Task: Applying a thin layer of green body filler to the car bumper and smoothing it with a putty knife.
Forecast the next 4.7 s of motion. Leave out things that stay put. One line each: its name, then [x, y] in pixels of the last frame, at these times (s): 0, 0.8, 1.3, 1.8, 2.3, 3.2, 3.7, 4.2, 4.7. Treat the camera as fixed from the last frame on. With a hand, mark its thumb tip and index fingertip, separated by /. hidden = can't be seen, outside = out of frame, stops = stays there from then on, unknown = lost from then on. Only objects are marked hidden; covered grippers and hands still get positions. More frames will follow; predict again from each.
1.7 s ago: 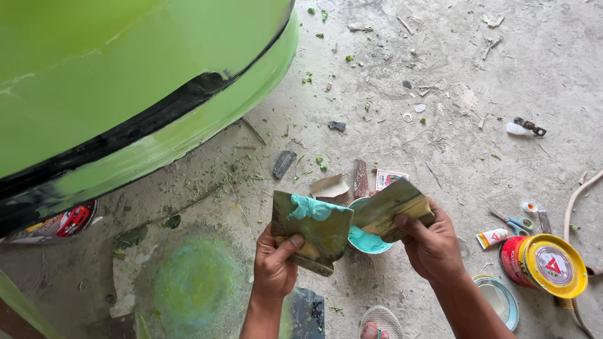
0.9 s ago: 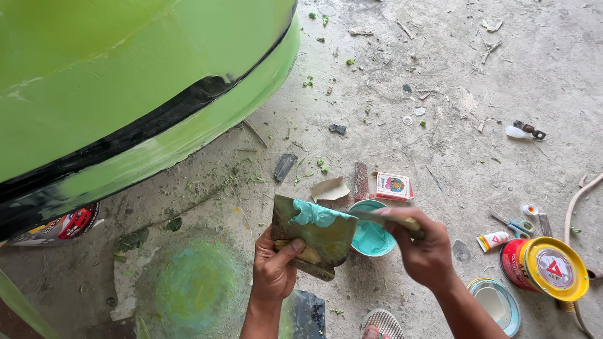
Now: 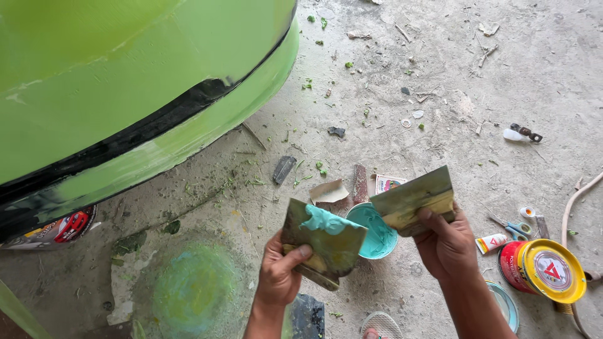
wide metal putty knife with turquoise filler: [322, 241] [322, 239] [349, 247] [342, 241] [365, 243] [337, 236] [344, 241] [324, 236] [320, 233]
metal putty knife with yellowish grip: [415, 202] [414, 211] [405, 210] [429, 207] [374, 217] [376, 219] [373, 222] [374, 220] [391, 199]
left hand: [308, 253]/[308, 232] [311, 251]/[314, 230] [339, 261]/[352, 237] [329, 256]/[338, 242] [348, 257]/[354, 232] [340, 254]/[329, 221] [350, 262]/[343, 227] [326, 250]/[321, 228] [311, 251]/[313, 238]
right hand: [425, 216]/[422, 195] [421, 211]/[418, 190] [413, 208]/[408, 186] [427, 207]/[414, 179] [373, 230]/[371, 212] [374, 219]/[375, 210] [374, 223]/[371, 209] [390, 236]/[376, 241] [404, 214]/[390, 200]

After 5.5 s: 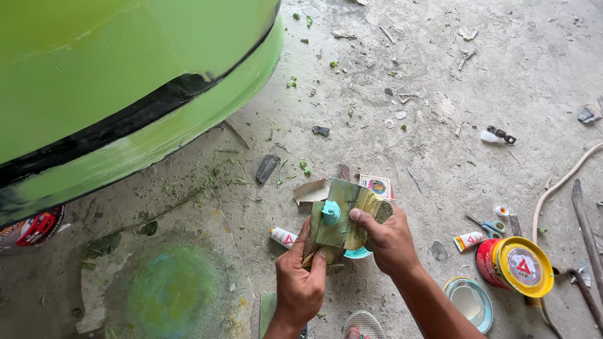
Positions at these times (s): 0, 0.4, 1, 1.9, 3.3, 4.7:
wide metal putty knife with turquoise filler: [317, 235] [308, 236] [299, 268] [283, 234] [344, 250] [304, 232]
metal putty knife with yellowish grip: [351, 214] [360, 223] [362, 199] [382, 187] [373, 222] [367, 216]
left hand: [325, 256]/[310, 222] [310, 252]/[306, 231] [285, 270]/[293, 242] [275, 248]/[272, 227] [328, 265]/[339, 250] [297, 246]/[297, 228]
right hand: [353, 216]/[351, 205] [387, 238]/[368, 234] [374, 215]/[368, 207] [397, 201]/[388, 188] [370, 223]/[362, 207] [377, 231]/[373, 216]

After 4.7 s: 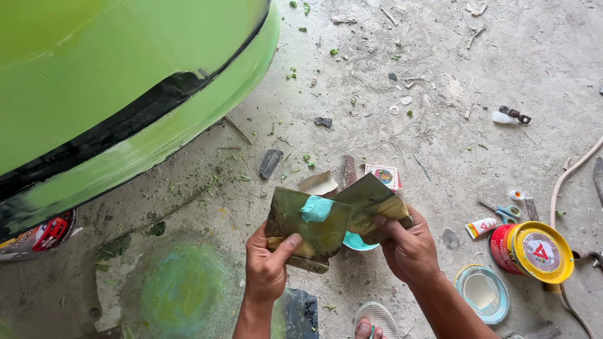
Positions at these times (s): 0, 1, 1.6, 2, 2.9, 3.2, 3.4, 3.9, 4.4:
wide metal putty knife with turquoise filler: [306, 226] [294, 269] [282, 215] [302, 224] [322, 233] [302, 230] [298, 231] [305, 235] [291, 232]
metal putty knife with yellowish grip: [371, 207] [337, 202] [380, 194] [359, 198] [356, 197] [354, 215] [347, 214] [392, 188] [347, 215]
left hand: [299, 241]/[299, 223] [309, 268]/[308, 272] [283, 240]/[278, 219] [305, 246]/[303, 229] [329, 252]/[331, 232] [305, 245]/[300, 227] [305, 247]/[300, 227] [300, 252]/[301, 240] [285, 249]/[285, 231]
right hand: [382, 222]/[377, 207] [341, 196]/[346, 181] [388, 199]/[399, 185] [364, 197]/[381, 181] [358, 194]/[363, 180] [383, 229]/[371, 231] [362, 229]/[351, 236] [392, 201]/[389, 191] [355, 226]/[329, 223]

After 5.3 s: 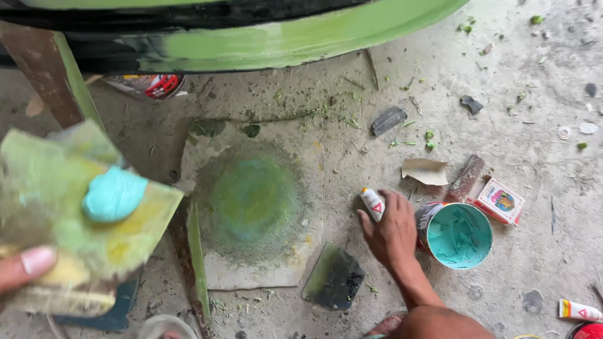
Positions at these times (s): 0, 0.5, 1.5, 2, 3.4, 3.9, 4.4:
wide metal putty knife with turquoise filler: [80, 221] [227, 219] [216, 228] [220, 227] hidden [215, 211] [226, 220]
metal putty knife with yellowish grip: [87, 141] [174, 215] [193, 219] [198, 217] hidden [213, 179] [223, 180]
larger white hardener tube with orange band: [374, 203] [315, 231] [290, 211] [289, 211] [364, 195] stops
yellow can lid with turquoise-smeared underside: hidden hidden hidden hidden [505, 322] outside [480, 246]
left hand: [54, 258]/[72, 231] [218, 242]/[220, 213] [213, 255]/[218, 226] [219, 253]/[221, 221] unknown
right hand: [361, 217]/[382, 198] [309, 243]/[307, 246] [283, 228]/[298, 234] [281, 230]/[295, 227] [535, 326]/[543, 321] outside [444, 267]/[440, 257]

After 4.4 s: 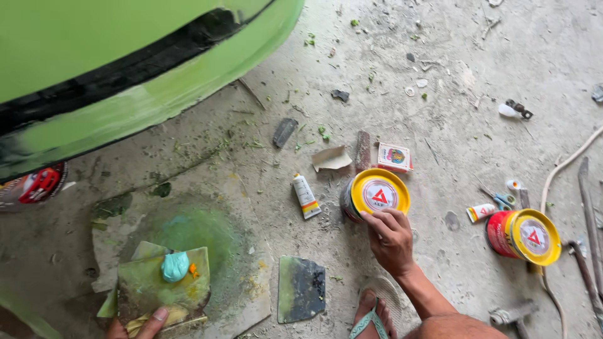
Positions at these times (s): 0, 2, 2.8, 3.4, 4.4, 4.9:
wide metal putty knife with turquoise filler: [165, 290] hidden outside outside outside outside
metal putty knife with yellowish grip: [144, 252] hidden [97, 294] [74, 314] [55, 297] [131, 261]
yellow can lid with turquoise-smeared underside: [381, 195] [405, 216] stops
right hand: [369, 225]/[362, 219] [5, 287]/[4, 291] [95, 296]/[114, 270] [67, 313]/[86, 294] [93, 300]/[57, 313] [119, 266]/[102, 262]

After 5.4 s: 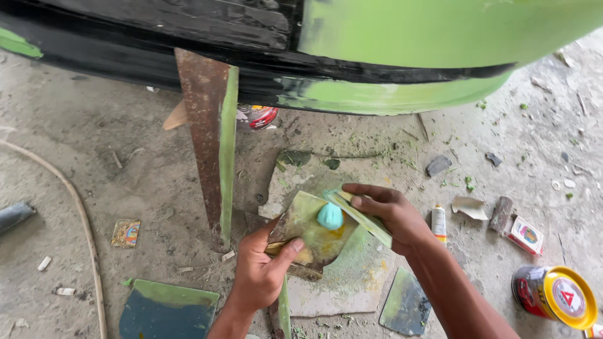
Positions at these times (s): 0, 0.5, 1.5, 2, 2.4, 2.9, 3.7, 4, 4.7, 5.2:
wide metal putty knife with turquoise filler: [311, 234] [329, 248] [297, 224] [293, 229] [289, 233] [278, 228] [284, 213] [287, 217] [308, 241] [301, 258]
metal putty knife with yellowish grip: [360, 217] [343, 197] [363, 183] [375, 202] [369, 229] [385, 206] [379, 200] [352, 198] [336, 216] [340, 194]
left hand: [302, 248]/[309, 232] [313, 260]/[316, 254] [290, 245]/[289, 230] [280, 244]/[279, 232] [275, 243]/[273, 225] [264, 241]/[264, 219] [276, 230]/[275, 214] [287, 240]/[287, 229] [318, 255]/[314, 227] [299, 257]/[309, 273]
right hand: [353, 207]/[343, 196] [345, 191]/[348, 172] [374, 187]/[382, 167] [375, 217]/[371, 207] [356, 234]/[347, 227] [387, 218]/[389, 203] [382, 212]/[389, 196] [354, 207]/[354, 204] [336, 222]/[338, 215] [343, 206]/[345, 193]

